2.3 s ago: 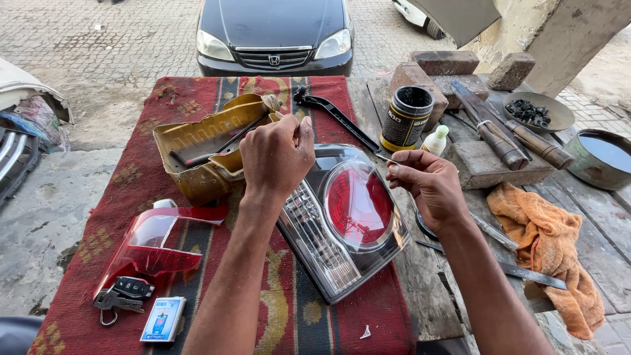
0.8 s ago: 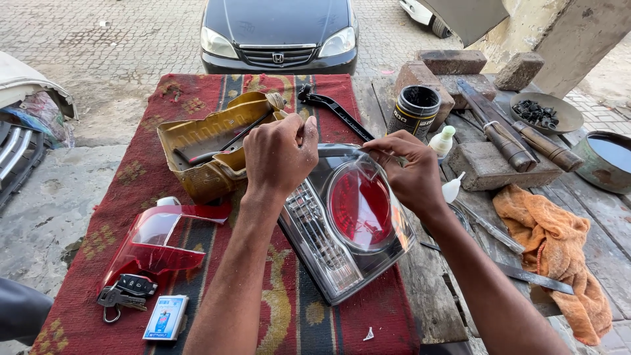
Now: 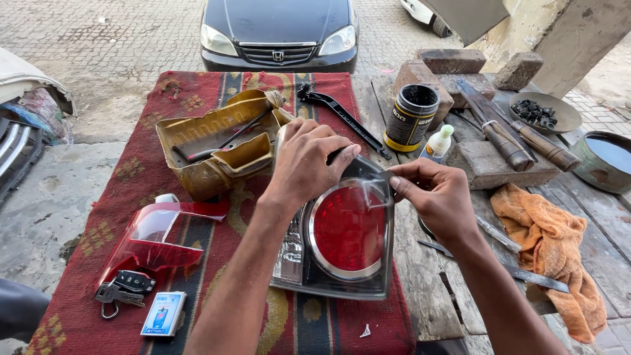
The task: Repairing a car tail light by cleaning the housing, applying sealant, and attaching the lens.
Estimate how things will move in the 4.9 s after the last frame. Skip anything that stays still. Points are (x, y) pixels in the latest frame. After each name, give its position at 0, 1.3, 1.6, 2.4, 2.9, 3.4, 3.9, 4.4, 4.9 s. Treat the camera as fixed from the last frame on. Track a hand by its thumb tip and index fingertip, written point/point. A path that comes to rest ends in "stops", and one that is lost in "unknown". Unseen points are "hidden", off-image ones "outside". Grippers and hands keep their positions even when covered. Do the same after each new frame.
thin metal scraper blade: (396, 177) (402, 191) (400, 176) (381, 162) (382, 166) (375, 169) (376, 169) (379, 163) (379, 163)
left hand: (355, 152)/(351, 148) (366, 155)/(356, 155) (361, 150)/(346, 152) (350, 140)/(328, 147) stops
right hand: (391, 180)/(389, 170) (396, 188)/(389, 185) (397, 179)/(393, 171) (380, 162)/(378, 157) (379, 167)/(376, 163) stops

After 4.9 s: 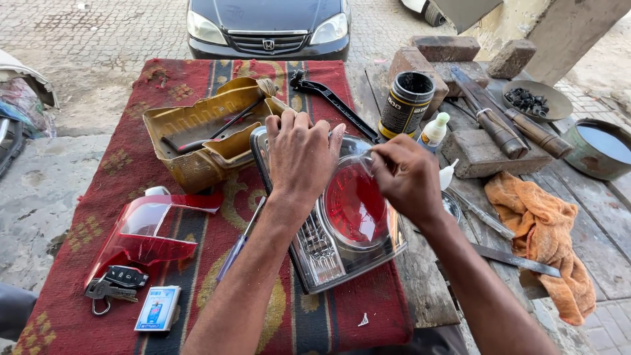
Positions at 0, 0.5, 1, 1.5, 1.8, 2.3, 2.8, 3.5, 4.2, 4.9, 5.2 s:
thin metal scraper blade: (376, 152) (370, 158) (372, 156) (377, 150) (375, 154) (366, 160) (371, 156) (373, 153) (376, 149) (376, 152) (367, 160)
right hand: (374, 156)/(370, 153) (369, 160)/(363, 157) (368, 158)/(365, 156) (375, 152)/(373, 149) (371, 159)/(367, 157) (359, 163)/(357, 161) (366, 159)/(364, 157) (370, 157)/(366, 155) (374, 152)/(371, 150) (373, 156)/(369, 153) (361, 161)/(359, 159)

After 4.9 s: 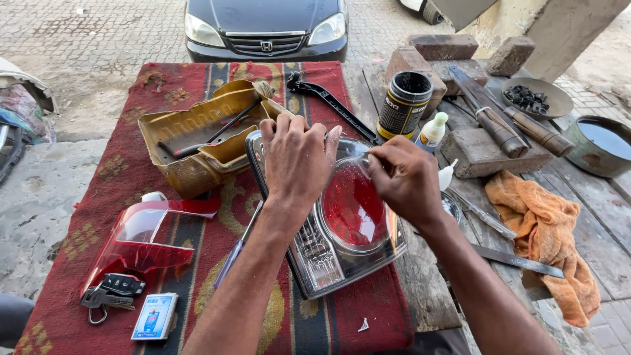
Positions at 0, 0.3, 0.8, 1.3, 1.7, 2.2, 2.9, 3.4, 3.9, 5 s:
right hand: (370, 159)/(366, 156) (358, 164)/(356, 161) (363, 161)/(359, 162) (374, 152)/(373, 151) (373, 154)/(372, 155) (366, 157)/(364, 154) (361, 162)/(358, 161) (362, 162)/(361, 162) (371, 156)/(367, 155) (369, 159)/(365, 159)

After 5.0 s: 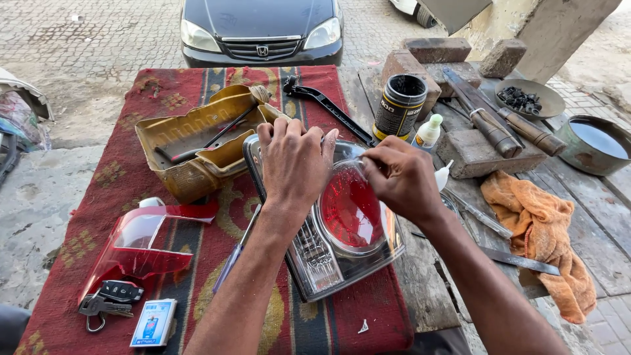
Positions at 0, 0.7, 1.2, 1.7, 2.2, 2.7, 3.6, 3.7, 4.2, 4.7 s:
right hand: (365, 161)/(362, 161) (367, 157)/(364, 157) (367, 157)/(365, 157) (361, 164)/(357, 165) (357, 166)/(353, 166) (358, 161)/(354, 162) (358, 169)/(355, 167) (368, 157)/(367, 156) (375, 155)/(371, 151) (356, 165)/(351, 164)

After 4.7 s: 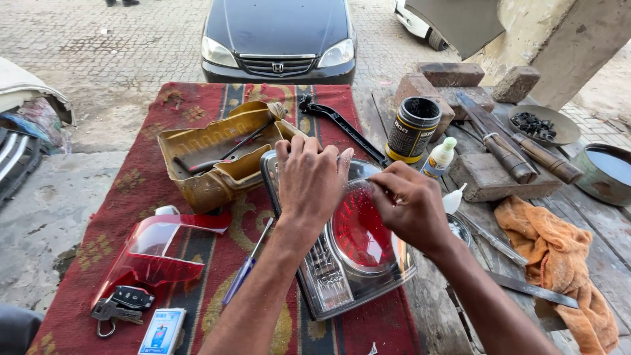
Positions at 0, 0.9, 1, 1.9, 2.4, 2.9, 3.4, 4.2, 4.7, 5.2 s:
thin metal scraper blade: (374, 181) (380, 181) (375, 182) (396, 170) (381, 180) (383, 177) (382, 179) (382, 180) (385, 176) (386, 174)
right hand: (369, 185)/(365, 183) (374, 184)/(370, 184) (372, 185)/(368, 186) (394, 174)/(391, 168) (376, 182)/(372, 179) (381, 179)/(377, 174) (380, 182)/(376, 180) (379, 184)/(375, 182) (382, 180)/(377, 179) (384, 178)/(380, 176)

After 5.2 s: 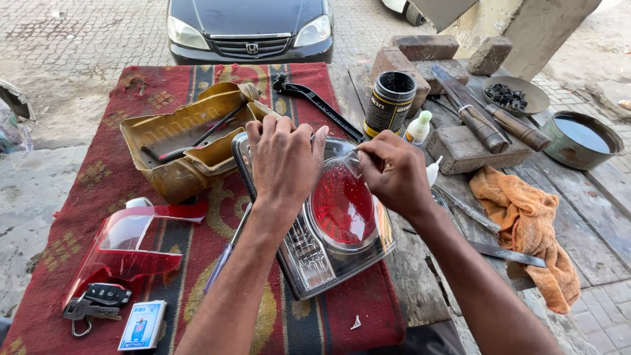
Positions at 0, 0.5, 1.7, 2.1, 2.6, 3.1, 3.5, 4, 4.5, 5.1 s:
thin metal scraper blade: (363, 150) (360, 154) (353, 160) (361, 154) (356, 157) (351, 159) (355, 156) (352, 159) (356, 158) (382, 138)
right hand: (360, 154)/(356, 152) (357, 159)/(352, 159) (349, 163)/(345, 162) (360, 158)/(353, 159) (354, 163)/(349, 163) (350, 163)/(344, 163) (352, 161)/(348, 160) (350, 163)/(345, 163) (352, 161)/(348, 160) (381, 139)/(379, 139)

